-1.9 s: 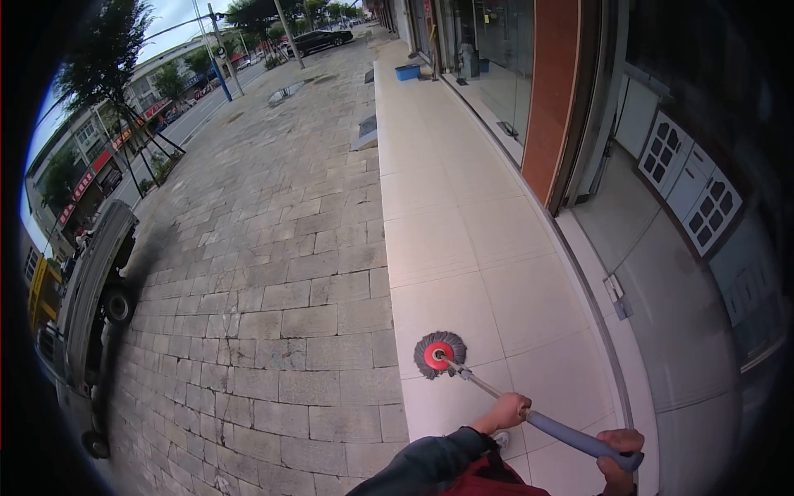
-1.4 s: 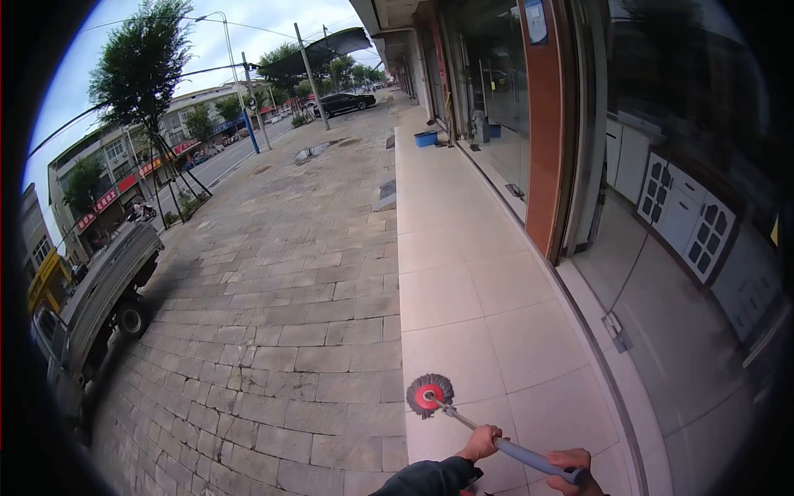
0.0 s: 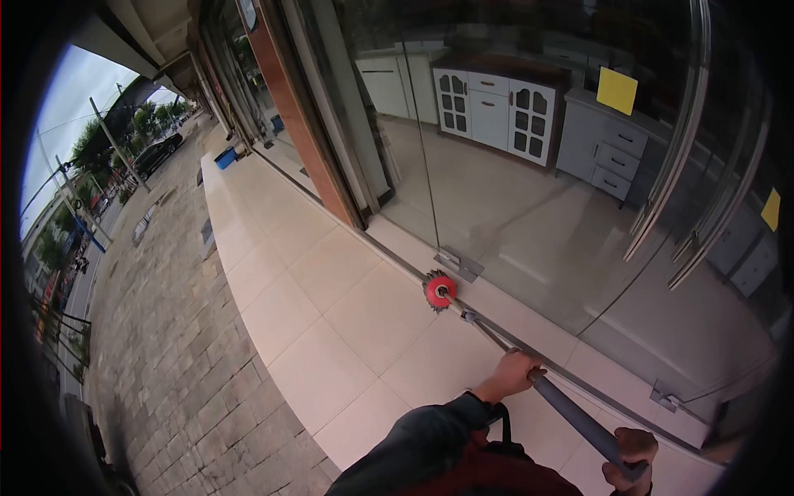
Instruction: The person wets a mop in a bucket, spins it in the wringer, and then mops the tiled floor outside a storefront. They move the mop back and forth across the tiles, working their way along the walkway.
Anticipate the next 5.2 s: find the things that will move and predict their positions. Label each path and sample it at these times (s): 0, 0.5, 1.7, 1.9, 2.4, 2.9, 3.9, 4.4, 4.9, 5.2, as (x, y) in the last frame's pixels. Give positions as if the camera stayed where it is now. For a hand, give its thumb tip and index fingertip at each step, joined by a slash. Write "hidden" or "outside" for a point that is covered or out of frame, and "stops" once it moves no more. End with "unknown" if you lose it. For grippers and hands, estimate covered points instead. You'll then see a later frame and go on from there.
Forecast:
spin mop with red head: (502, 346) (420, 232) (666, 429) (666, 449) (576, 449) outside (446, 405) (375, 483) (558, 481) (636, 452)
left hand: (542, 374)/(531, 372) (444, 258)/(442, 247) (663, 462)/(664, 452) (664, 474)/(664, 464) (601, 461)/(595, 452) outside (475, 408)/(478, 402) (417, 473)/(412, 467) (573, 466)/(573, 461) (643, 444)/(644, 438)
right hand: (604, 465)/(621, 452) (476, 266)/(478, 256) unknown

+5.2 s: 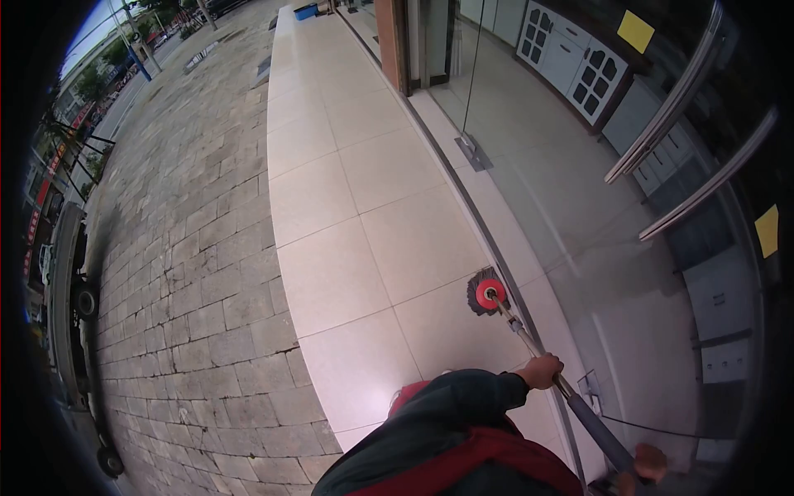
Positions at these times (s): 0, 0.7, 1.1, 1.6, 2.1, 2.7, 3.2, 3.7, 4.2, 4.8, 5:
spin mop with red head: (537, 356) (334, 383) (329, 416) (509, 421) (537, 437) (355, 446) (511, 434) (566, 461) outside outside outside
left hand: (549, 379)/(553, 372) (382, 383)/(379, 377) (375, 406)/(374, 401) (532, 416)/(530, 413) (567, 442)/(565, 434) (391, 434)/(390, 428) (521, 428)/(524, 423) (579, 461)/(579, 455) outside/(458, 492) outside outside
right hand: (637, 469)/(649, 461) (471, 451)/(474, 428) (458, 485)/(460, 468) outside (669, 485)/(678, 472) outside/(484, 485) outside/(619, 494) outside outside outside unknown

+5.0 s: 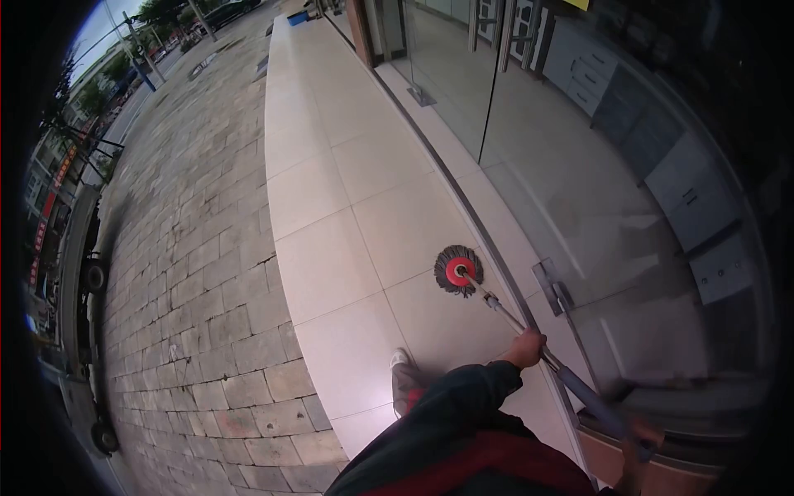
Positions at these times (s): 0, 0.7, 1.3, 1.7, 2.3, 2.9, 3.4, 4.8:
spin mop with red head: (521, 331) (408, 335) (426, 342) (552, 355) (446, 435) (412, 480) (565, 465) outside
left hand: (535, 351)/(536, 345) (445, 351)/(441, 343) (450, 356)/(453, 350) (556, 373)/(559, 369) (471, 429)/(469, 422) (441, 456)/(434, 455) (563, 460)/(560, 455) (524, 490)/(526, 485)
right hand: (625, 443)/(638, 428) (566, 391)/(570, 367) (576, 396)/(587, 376) (638, 461)/(651, 450) outside/(590, 484) outside outside outside

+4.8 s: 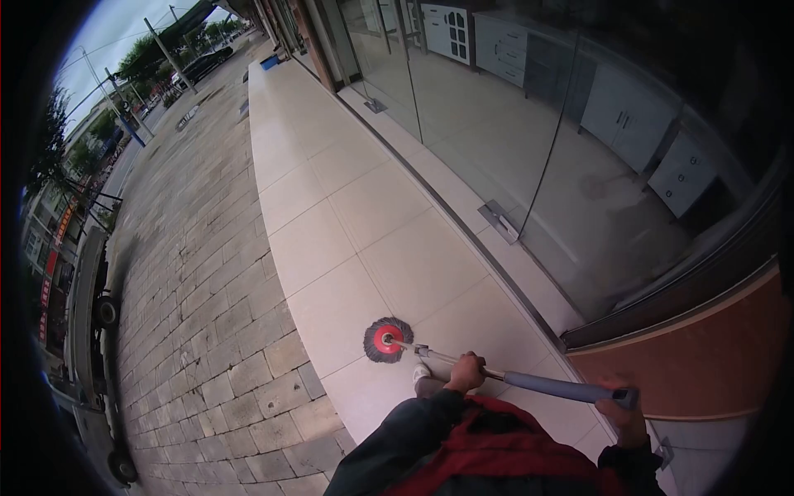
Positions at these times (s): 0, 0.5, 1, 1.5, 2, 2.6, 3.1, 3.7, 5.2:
spin mop with red head: (459, 362) (564, 384) (455, 440) (446, 477) (602, 450) outside outside (645, 490) outside
left hand: (481, 373)/(483, 367) (576, 400)/(577, 392) (463, 437)/(461, 433) (459, 458)/(451, 459) (599, 440)/(601, 435) (590, 468)/(587, 459) outside (650, 468)/(644, 463) outside
right hand: (596, 410)/(609, 386) (671, 456)/(678, 449) outside/(564, 485) outside outside/(678, 491) unknown

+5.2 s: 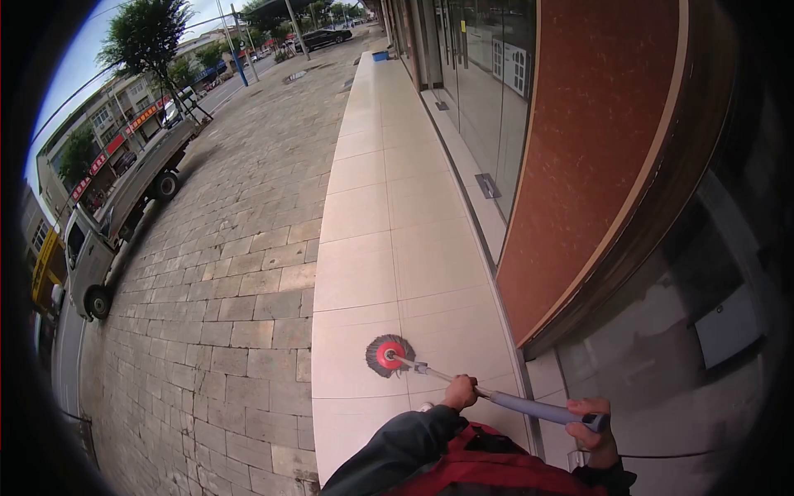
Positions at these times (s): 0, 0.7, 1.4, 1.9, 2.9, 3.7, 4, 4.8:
spin mop with red head: (453, 381) (512, 429) (370, 448) (488, 397) outside hidden outside outside
left hand: (475, 392)/(474, 388) (538, 444)/(536, 436) (409, 449)/(402, 447) (510, 416)/(509, 407) outside unknown
right hand: (566, 433)/(578, 413) (645, 485)/(652, 463) (491, 470)/(490, 450) (580, 494)/(598, 478) outside unknown

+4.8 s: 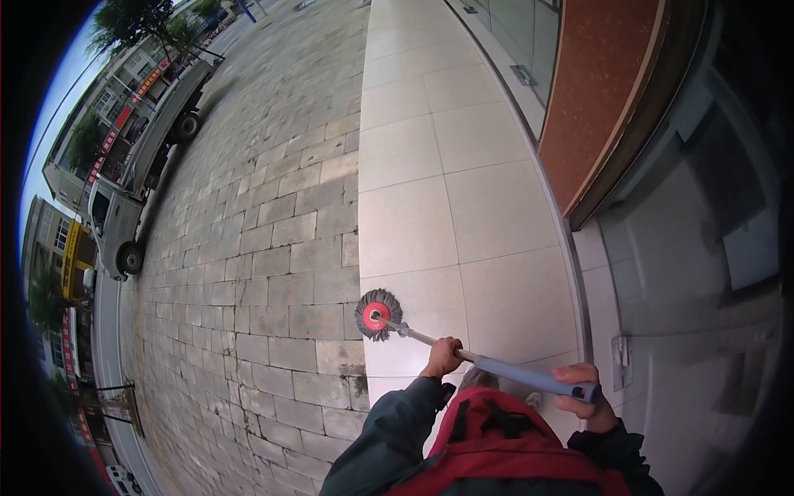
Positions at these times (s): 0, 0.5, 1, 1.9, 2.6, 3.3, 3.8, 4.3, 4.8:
spin mop with red head: (437, 345) (582, 380) (623, 424) (462, 475) outside (465, 492) outside (606, 411) (598, 491)
left hand: (464, 353)/(461, 349) (587, 389)/(588, 384) (630, 434)/(631, 427) (486, 452)/(484, 449) outside (484, 472)/(482, 467) (544, 483)/(550, 479) (596, 422)/(605, 410) outside/(599, 489)
right hand: (559, 404)/(565, 380) (690, 452)/(703, 433) unknown

